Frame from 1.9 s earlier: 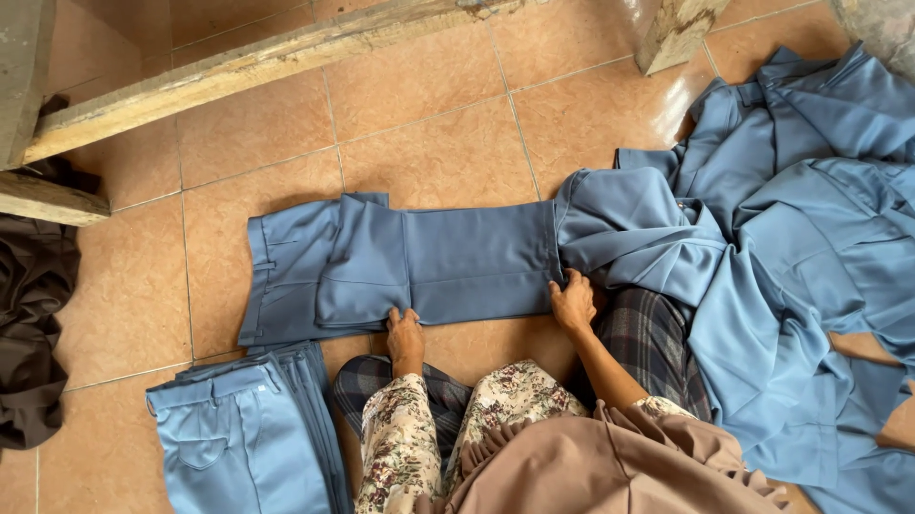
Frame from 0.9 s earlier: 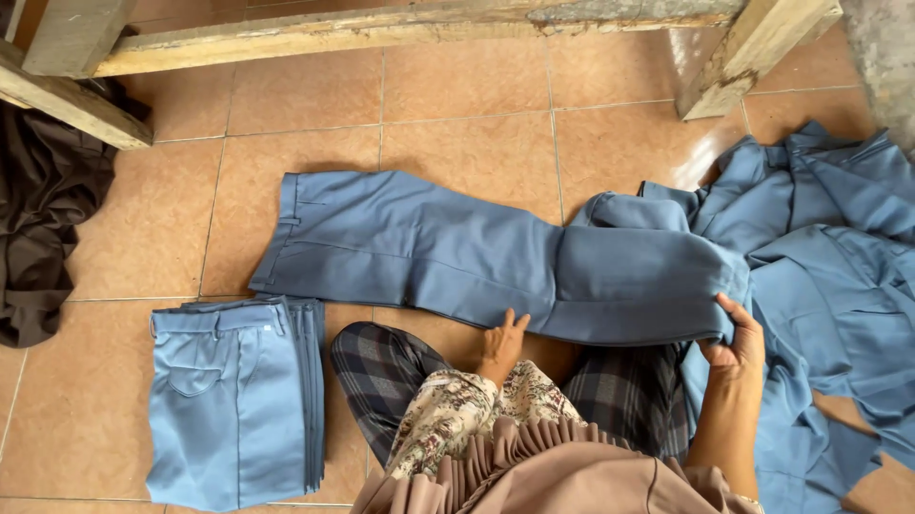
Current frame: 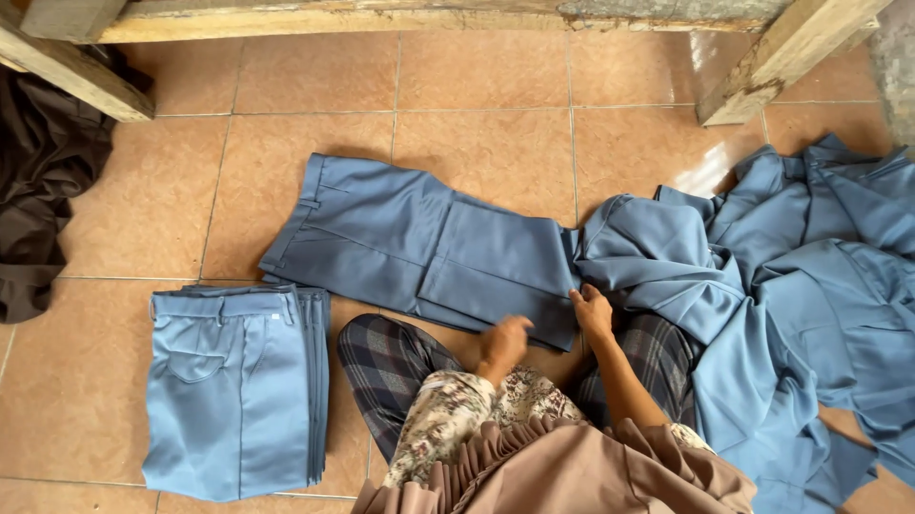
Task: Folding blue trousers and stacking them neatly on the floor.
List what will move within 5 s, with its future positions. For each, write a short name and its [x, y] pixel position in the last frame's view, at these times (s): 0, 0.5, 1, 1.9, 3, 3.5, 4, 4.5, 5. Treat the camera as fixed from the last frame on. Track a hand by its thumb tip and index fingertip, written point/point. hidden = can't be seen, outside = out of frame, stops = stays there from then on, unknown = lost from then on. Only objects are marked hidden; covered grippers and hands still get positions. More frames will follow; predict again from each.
blue trousers: [426, 250] [441, 254] [444, 255] [490, 264] [490, 263] [486, 262] [500, 248] [540, 247] [511, 252]
left hand: [522, 330]/[527, 327] [453, 294]/[437, 272] [450, 295]/[440, 292] [552, 366]/[541, 351] [400, 272]/[395, 261] [573, 257]/[576, 251] [586, 238]/[577, 236] [575, 182]/[567, 165] [450, 278]/[414, 270]
right hand: [573, 288]/[585, 286] [577, 277]/[579, 268] [584, 295]/[599, 294] [492, 257]/[504, 216] [543, 335]/[555, 316] [535, 330]/[539, 326] [527, 337]/[527, 340] [568, 317]/[585, 307] [536, 334]/[557, 300]

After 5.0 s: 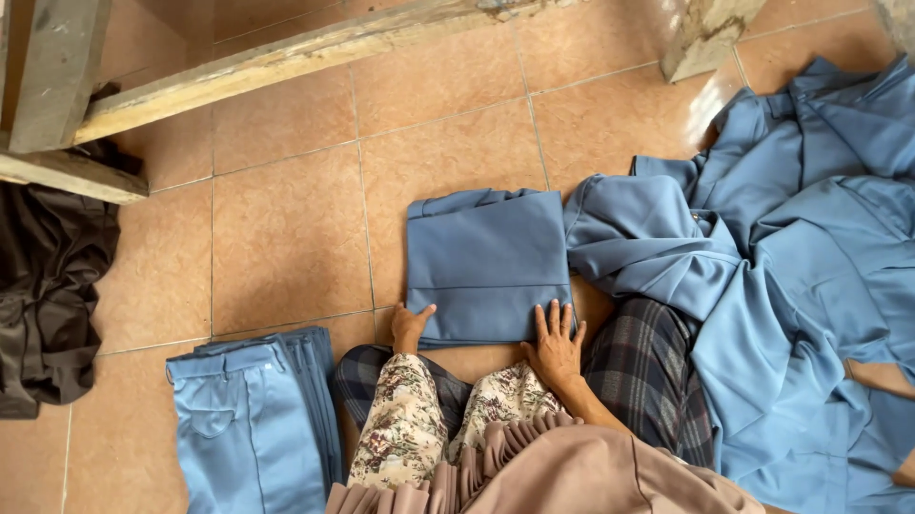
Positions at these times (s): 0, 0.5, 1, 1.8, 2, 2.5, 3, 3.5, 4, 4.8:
blue trousers: [486, 267] [465, 291] [438, 275] [450, 277] [446, 284] [477, 299] [236, 327] [212, 452] [234, 440] [190, 451]
left hand: [433, 304]/[400, 302] [421, 316]/[421, 312] [439, 250]/[431, 234] [465, 336]/[460, 340] [452, 338]/[441, 340] [424, 348]/[428, 341] [189, 442]/[192, 426] outside outside [250, 431]/[216, 430]
right hand: [523, 346]/[538, 308] [519, 360]/[514, 313] [494, 336]/[502, 318] [489, 347]/[492, 335] [504, 291]/[508, 294] [558, 240]/[565, 245] [280, 223]/[284, 206] [262, 377]/[288, 351] [262, 381]/[283, 361] [256, 399]/[226, 379]

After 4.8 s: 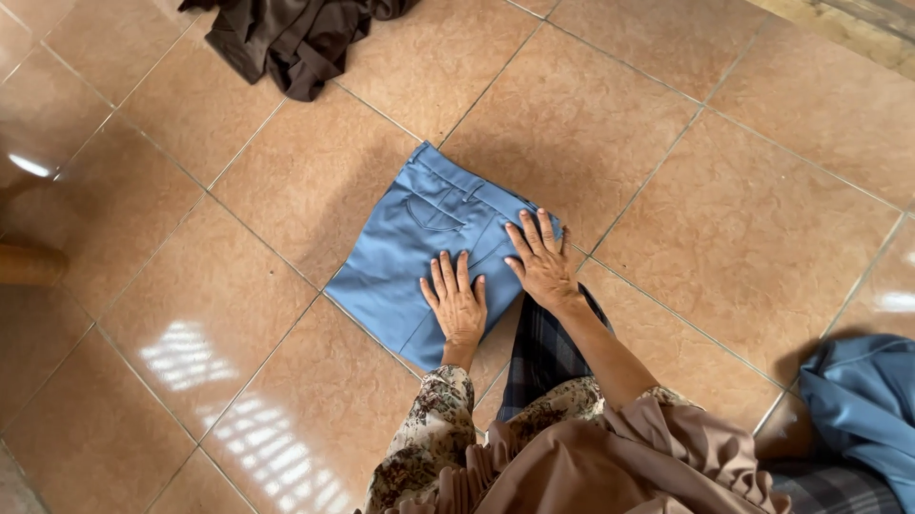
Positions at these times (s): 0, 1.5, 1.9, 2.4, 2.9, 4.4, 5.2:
blue trousers: [436, 250] hidden hidden hidden hidden [550, 303] [550, 303]
left hand: [482, 277]/[463, 253] outside outside outside outside [853, 446]/[817, 420] [843, 413]/[813, 410]
right hand: [508, 258]/[507, 224] outside outside outside outside outside [887, 484]/[900, 472]

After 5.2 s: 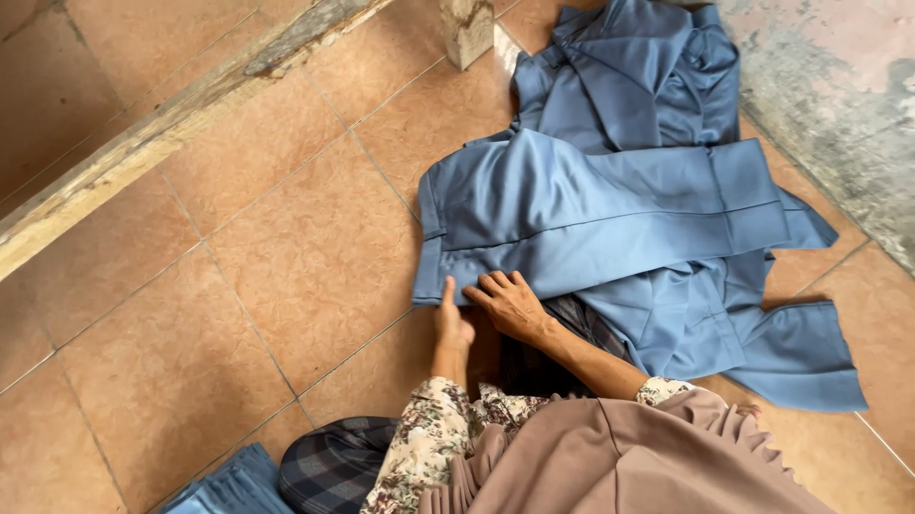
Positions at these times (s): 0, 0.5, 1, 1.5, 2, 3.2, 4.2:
blue trousers: [593, 221] [502, 256] [453, 292] [448, 292] [444, 290] [363, 334] [358, 343]
left hand: [447, 276]/[455, 283] [269, 328]/[284, 328] [281, 429]/[251, 419] [401, 344]/[420, 354] [345, 328]/[369, 334] [356, 391]/[328, 367] [342, 406]/[341, 406]
right hand: [478, 297]/[468, 287] [486, 297]/[471, 290] [442, 356]/[433, 350] [428, 351]/[424, 348] [419, 347]/[407, 340] [439, 262]/[448, 242] [486, 291]/[493, 282]

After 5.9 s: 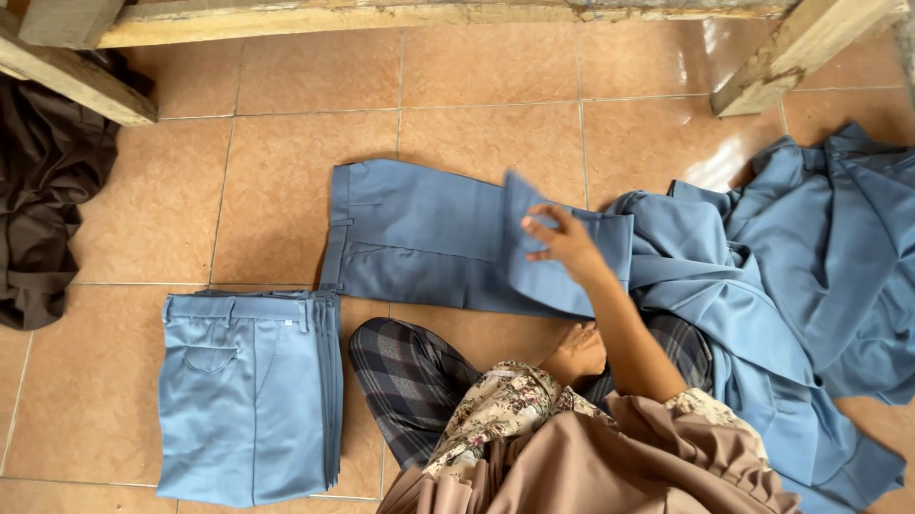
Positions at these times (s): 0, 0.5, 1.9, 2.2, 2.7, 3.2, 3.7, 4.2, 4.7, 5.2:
blue trousers: [479, 243] [479, 244] [508, 270] [503, 272] [479, 274] [484, 257] [491, 265] [508, 294] [243, 315] [240, 387]
left hand: [601, 352]/[604, 338] [491, 295]/[481, 263] [443, 294]/[425, 282] [454, 308]/[422, 294] [442, 297]/[435, 295] [498, 268]/[487, 248] [481, 314]/[472, 311] [496, 304]/[466, 283] [237, 401]/[202, 383] [258, 469]/[234, 480]
right hand: [528, 219]/[535, 211] [609, 277]/[636, 263] [511, 358]/[519, 311] [521, 352]/[527, 302] [526, 347]/[510, 299] [514, 315]/[518, 307] [521, 322]/[525, 313] [579, 259]/[578, 260] [351, 206]/[347, 184] [294, 322]/[311, 279]

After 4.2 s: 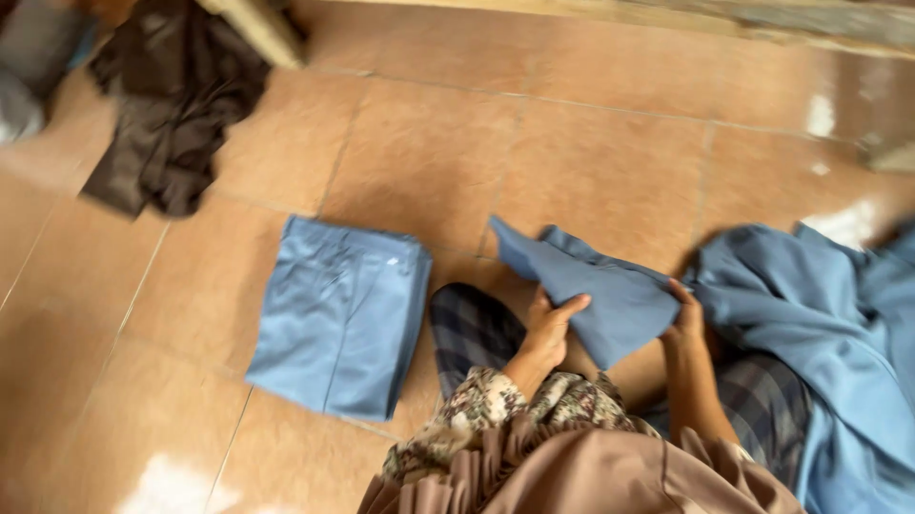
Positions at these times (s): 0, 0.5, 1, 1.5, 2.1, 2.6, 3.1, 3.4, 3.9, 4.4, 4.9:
blue trousers: [593, 293] [369, 252] [331, 323] [317, 325] [310, 312] [342, 309] [342, 309] [342, 309] hidden hidden hidden
left hand: [589, 296]/[558, 272] [353, 326]/[324, 304] [330, 401]/[306, 406] [300, 402]/[271, 399] [373, 316]/[337, 300] [447, 269]/[421, 247] [574, 277]/[557, 250] [645, 300]/[635, 269] [824, 423]/[852, 394] [884, 458]/[903, 433] [890, 452]/outside
right hand: [670, 275]/[668, 277] [478, 172]/[475, 152] [389, 275]/[409, 240] [397, 263]/[394, 230] [381, 305]/[362, 274] [453, 264]/[451, 229] [585, 271]/[598, 240] [672, 292]/[695, 267] [844, 421]/[881, 415] outside outside

